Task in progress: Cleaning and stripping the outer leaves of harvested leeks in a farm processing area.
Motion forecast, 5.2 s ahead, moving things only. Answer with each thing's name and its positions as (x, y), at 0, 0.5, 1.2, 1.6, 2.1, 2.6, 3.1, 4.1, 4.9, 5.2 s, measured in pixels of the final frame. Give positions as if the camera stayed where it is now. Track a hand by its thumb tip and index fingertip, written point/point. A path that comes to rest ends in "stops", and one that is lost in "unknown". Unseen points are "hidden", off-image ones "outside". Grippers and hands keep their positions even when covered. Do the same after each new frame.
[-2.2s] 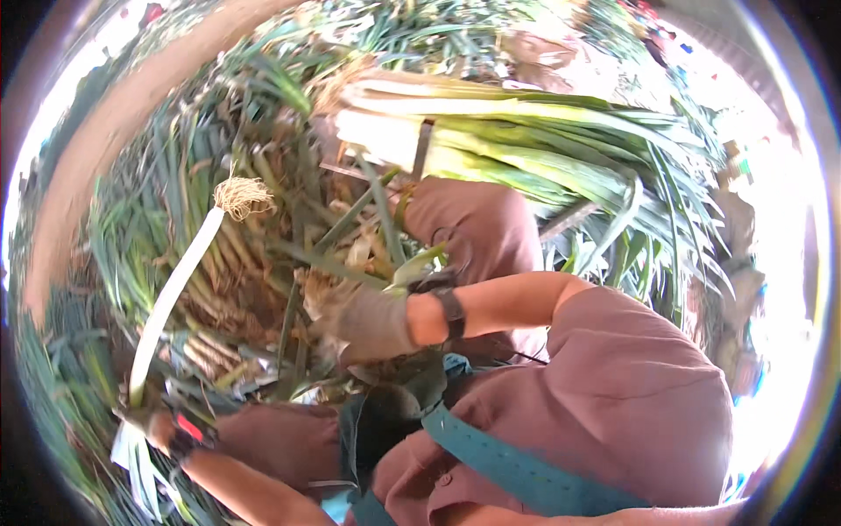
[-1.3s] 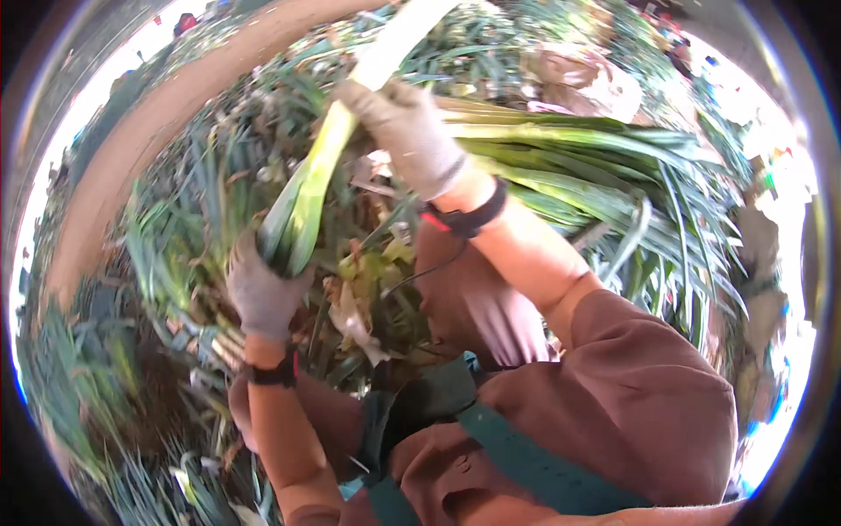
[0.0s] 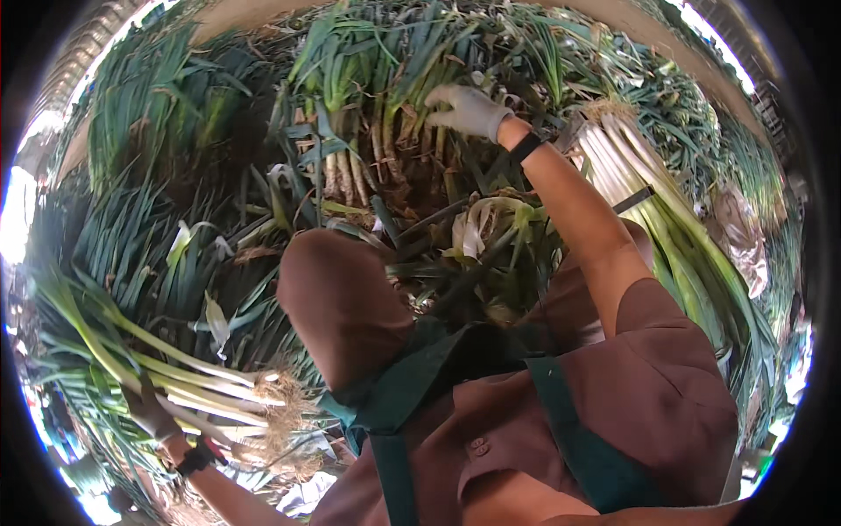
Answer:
leek with broad green leaves: hidden (439, 135) (440, 139) (480, 128) (476, 159) (494, 171) (401, 214) (398, 197) (387, 194) (369, 168)
left hand: (138, 375)/(125, 370) (164, 235)/(158, 220) (354, 169)/(356, 169) (373, 173)/(375, 172) (468, 171)/(471, 181) (480, 300)/(475, 294) (359, 208)/(367, 209) (381, 183)/(391, 181) (362, 184)/(371, 175) (388, 185)/(390, 169)
right hand: (423, 120)/(423, 102) (466, 248)/(465, 231) (431, 157)/(445, 160) (481, 164)/(489, 169) (488, 258)/(500, 245) (513, 167)/(493, 164) (462, 207)/(467, 205) (420, 196)/(415, 193) (453, 288)/(460, 265) (442, 254)/(448, 225)

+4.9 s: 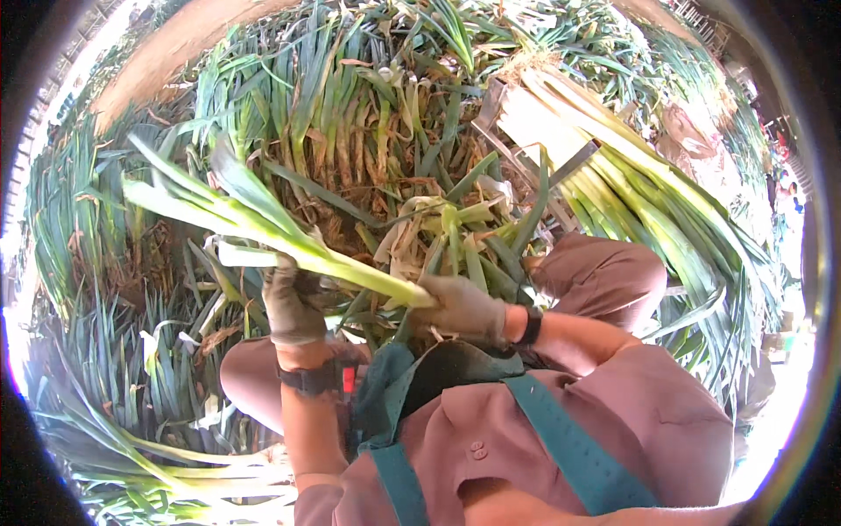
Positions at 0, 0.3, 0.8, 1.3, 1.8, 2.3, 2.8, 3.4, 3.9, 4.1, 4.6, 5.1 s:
leek with broad green leaves: (309, 252) (278, 237) (285, 206) (274, 210) (300, 190) (265, 200) (265, 209) (261, 303) (209, 277) (214, 269) (226, 246) (265, 203)
long leek with curved shaft: hidden hidden hidden hidden hidden hidden hidden hidden hidden (403, 130) (412, 134) (408, 168)
left hand: (280, 253)/(288, 235) (304, 247)/(303, 225) (310, 236)/(309, 229) (288, 224)/(296, 226) (348, 257)/(350, 257) (211, 178)/(263, 160) (158, 156)/(200, 141) (146, 268)/(165, 270) (155, 243)/(166, 231) (165, 241)/(179, 245) (192, 216)/(203, 228) (283, 175)/(282, 166)
right hand: (413, 319)/(413, 291) (387, 296)/(384, 260) (405, 259)/(396, 240) (394, 270)/(386, 241) (411, 251)/(402, 226) (380, 259)/(371, 239) (312, 240)/(305, 261) (553, 361)/(553, 353) (452, 272)/(463, 263) (400, 182)/(411, 184) (397, 129)/(399, 133) (426, 244)/(438, 225)

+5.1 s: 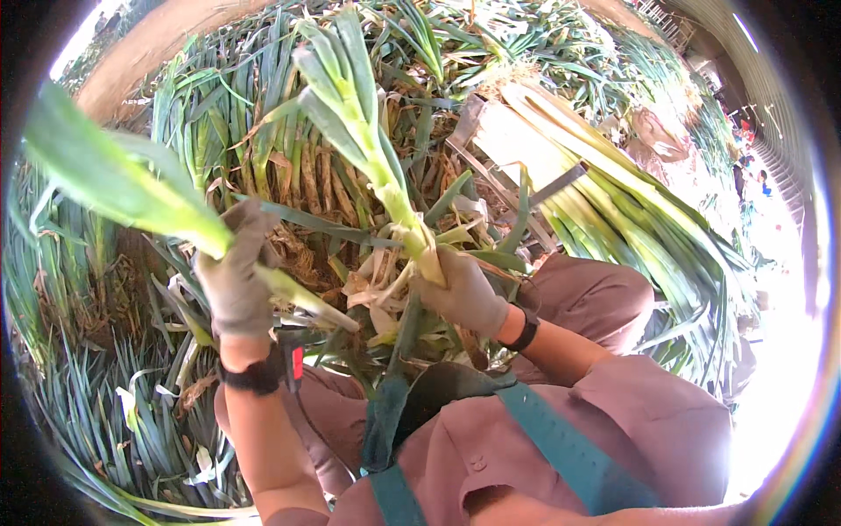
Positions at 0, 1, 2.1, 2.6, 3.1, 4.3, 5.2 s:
leek with broad green leaves: (236, 252) (281, 258) (268, 289) (301, 282) (306, 270) (241, 247) (210, 225)
long leek with curved shaft: (397, 204) (352, 279) (352, 316) (392, 303) (388, 297) (345, 255) (284, 237)
left hand: (256, 218)/(253, 206) (325, 245)/(322, 234) (314, 286)/(310, 255) (352, 279)/(346, 262) (353, 260)/(350, 231) (286, 203)/(268, 175) (259, 185)/(253, 174)
right hand: (416, 282)/(426, 260) (454, 313)/(467, 291) (395, 332)/(386, 327) (438, 348)/(437, 345) (425, 316)/(423, 302) (399, 299)/(398, 256) (347, 282)/(362, 259)

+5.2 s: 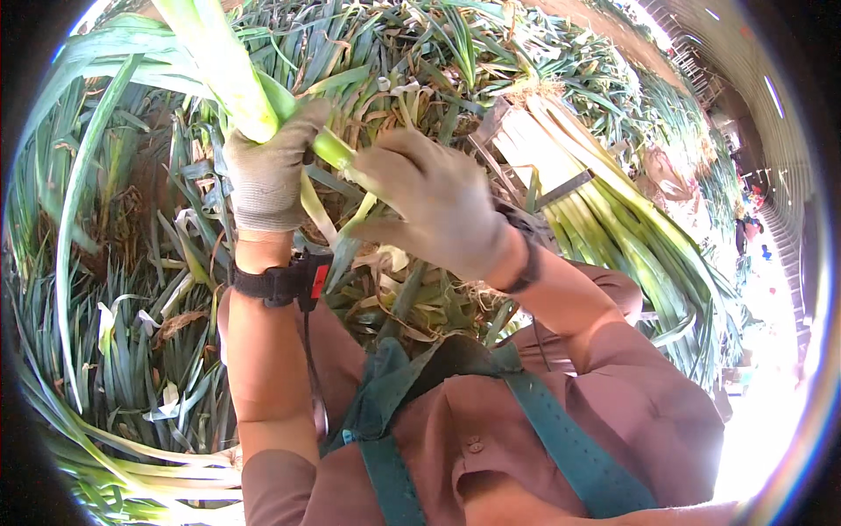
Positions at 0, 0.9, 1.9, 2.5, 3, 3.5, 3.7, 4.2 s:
leek with broad green leaves: (263, 131) (249, 144) (217, 159) (142, 140) (151, 235) (182, 180) (177, 200) (199, 167)
long leek with curved shaft: (331, 150) (319, 156) (281, 199) (246, 189) (200, 191) (242, 146) (234, 164) (249, 133)
left hand: (318, 108)/(314, 99) (298, 110)/(282, 106) (218, 119)/(225, 111) (143, 106)/(155, 105) (120, 194)/(125, 196) (153, 142)/(158, 141) (138, 167)/(145, 163) (173, 138)/(180, 123)
right hand: (371, 209)/(392, 187) (355, 179)/(356, 166) (372, 283)/(369, 289) (371, 306)/(358, 286) (552, 304)/(545, 282) (355, 184)/(345, 159) (522, 178)/(505, 183) (488, 233)/(476, 203)

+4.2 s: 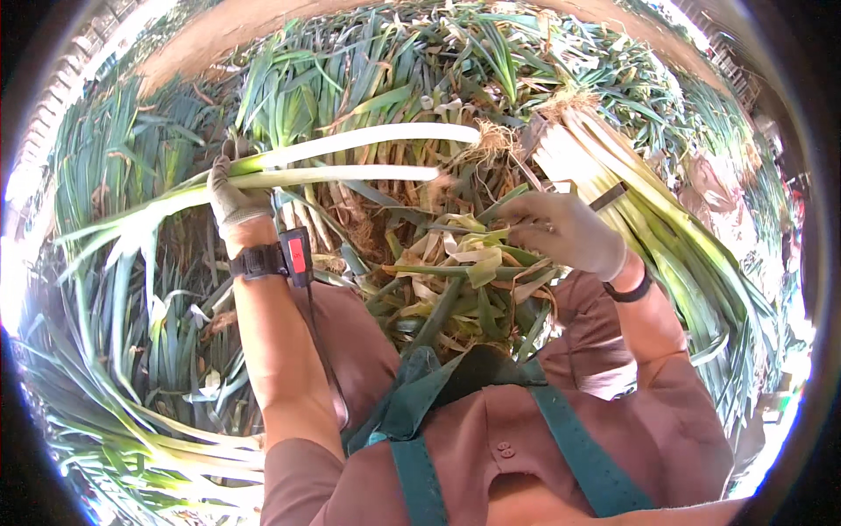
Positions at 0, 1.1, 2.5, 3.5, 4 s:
leek with broad green leaves: (250, 181) (693, 74) (756, 134) (669, 235) (631, 229)
long leek with curved shaft: (296, 153) outside (350, 1) (706, 211) (670, 185)
left hand: (224, 156)/(231, 143) outside unknown
right hand: (512, 246)/(503, 218) (413, 99)/(413, 86) (348, 177)/(360, 78) (713, 282)/(723, 255) (660, 276)/(674, 247)

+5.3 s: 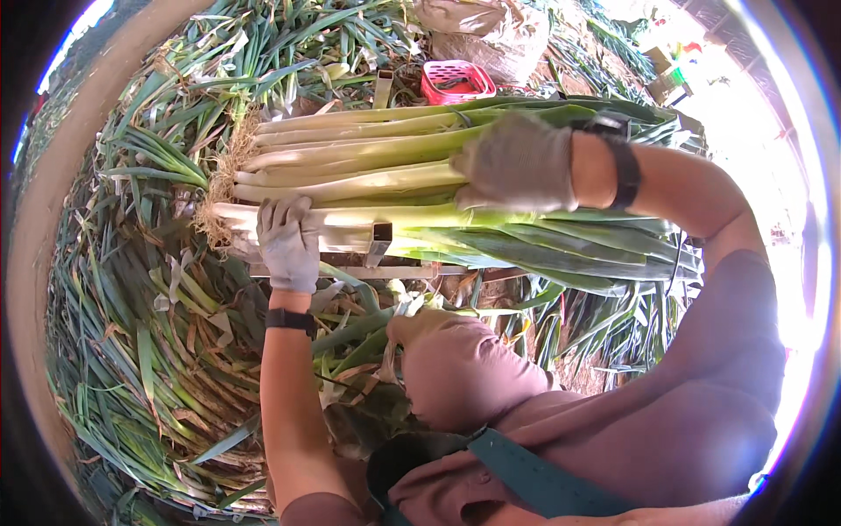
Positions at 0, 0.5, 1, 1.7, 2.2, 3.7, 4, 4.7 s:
leek with broad green leaves: (420, 216) (446, 221) (446, 221) (446, 221) (457, 202) hidden hidden hidden
long leek with curved shaft: (440, 178) (451, 190) (484, 185) (536, 186) (536, 186) hidden hidden hidden
left hand: (314, 209)/(304, 201) (301, 194)/(294, 192) (303, 170)/(287, 170) (288, 171)/(273, 174) (288, 172)/(275, 172) (207, 320)/(207, 302) (214, 473)/(220, 465) (347, 455)/(349, 461)
right hand: (479, 211)/(489, 173) (482, 208)/(477, 188) (486, 202)/(479, 171) (602, 278)/(611, 237) (627, 234)/(627, 203) (592, 345)/(603, 327) (374, 410)/(358, 371) (440, 328)/(430, 318)

